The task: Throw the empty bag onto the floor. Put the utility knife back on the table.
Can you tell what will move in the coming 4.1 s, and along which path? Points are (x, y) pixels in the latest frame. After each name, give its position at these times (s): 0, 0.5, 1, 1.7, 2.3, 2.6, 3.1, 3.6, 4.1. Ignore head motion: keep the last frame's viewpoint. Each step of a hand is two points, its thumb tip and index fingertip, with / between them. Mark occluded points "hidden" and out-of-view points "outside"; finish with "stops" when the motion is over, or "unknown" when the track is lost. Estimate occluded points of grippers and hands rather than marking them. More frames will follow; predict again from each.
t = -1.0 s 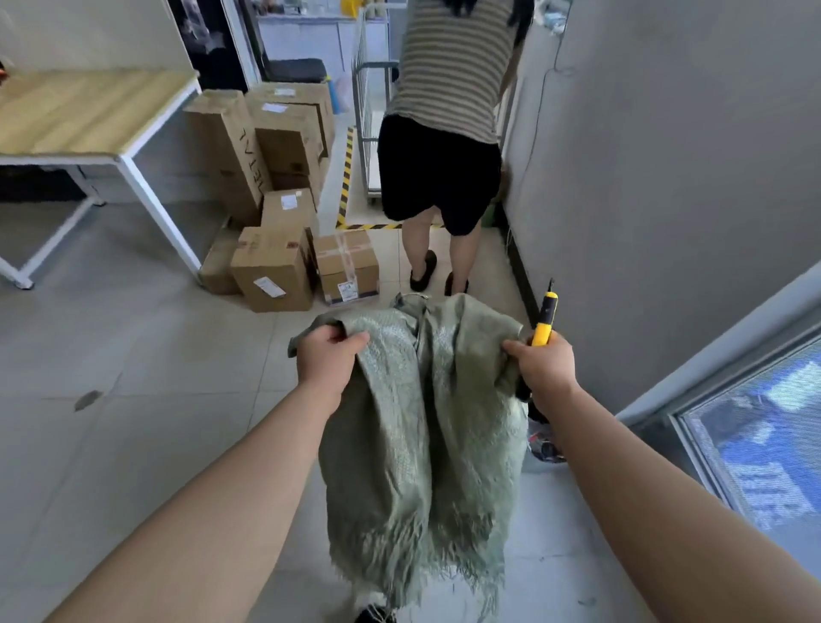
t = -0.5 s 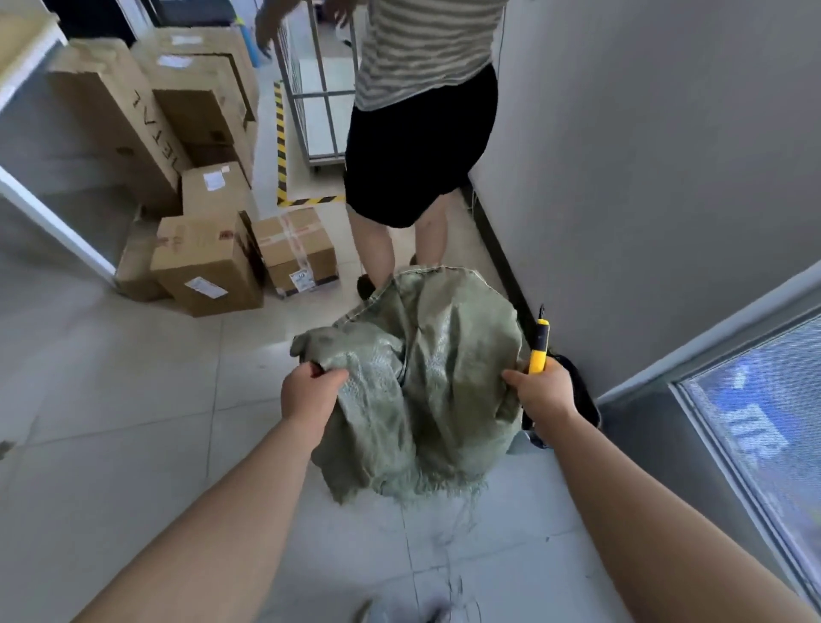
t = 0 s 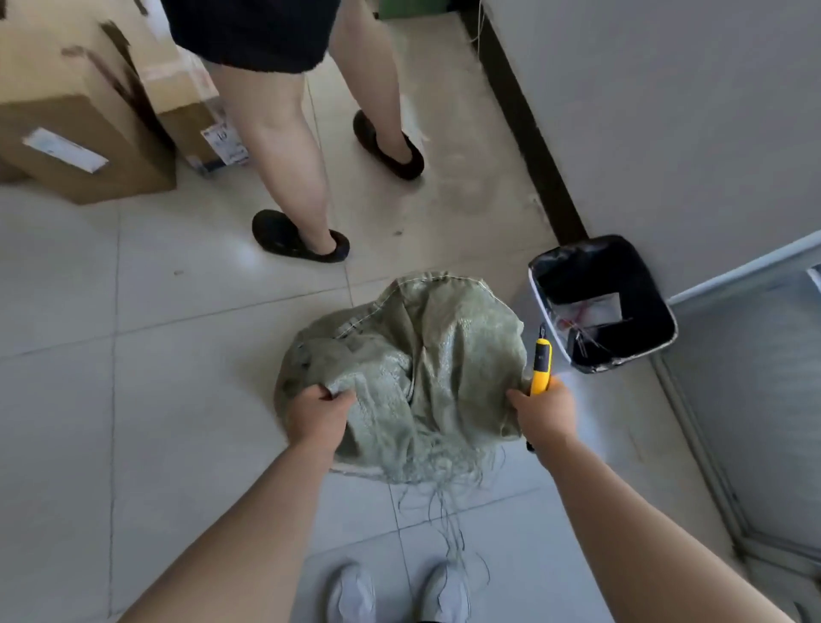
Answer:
green woven sack: (404, 379) (412, 423) (412, 423) hidden hidden hidden hidden hidden hidden
yellow and black utility knife: (540, 379) (513, 398) outside hidden hidden hidden hidden hidden hidden
left hand: (355, 390)/(347, 405) (376, 403)/(372, 393) (567, 289)/(569, 276) unknown
right hand: (513, 394)/(526, 394) (494, 411)/(505, 413) (754, 402)/(782, 421) unknown

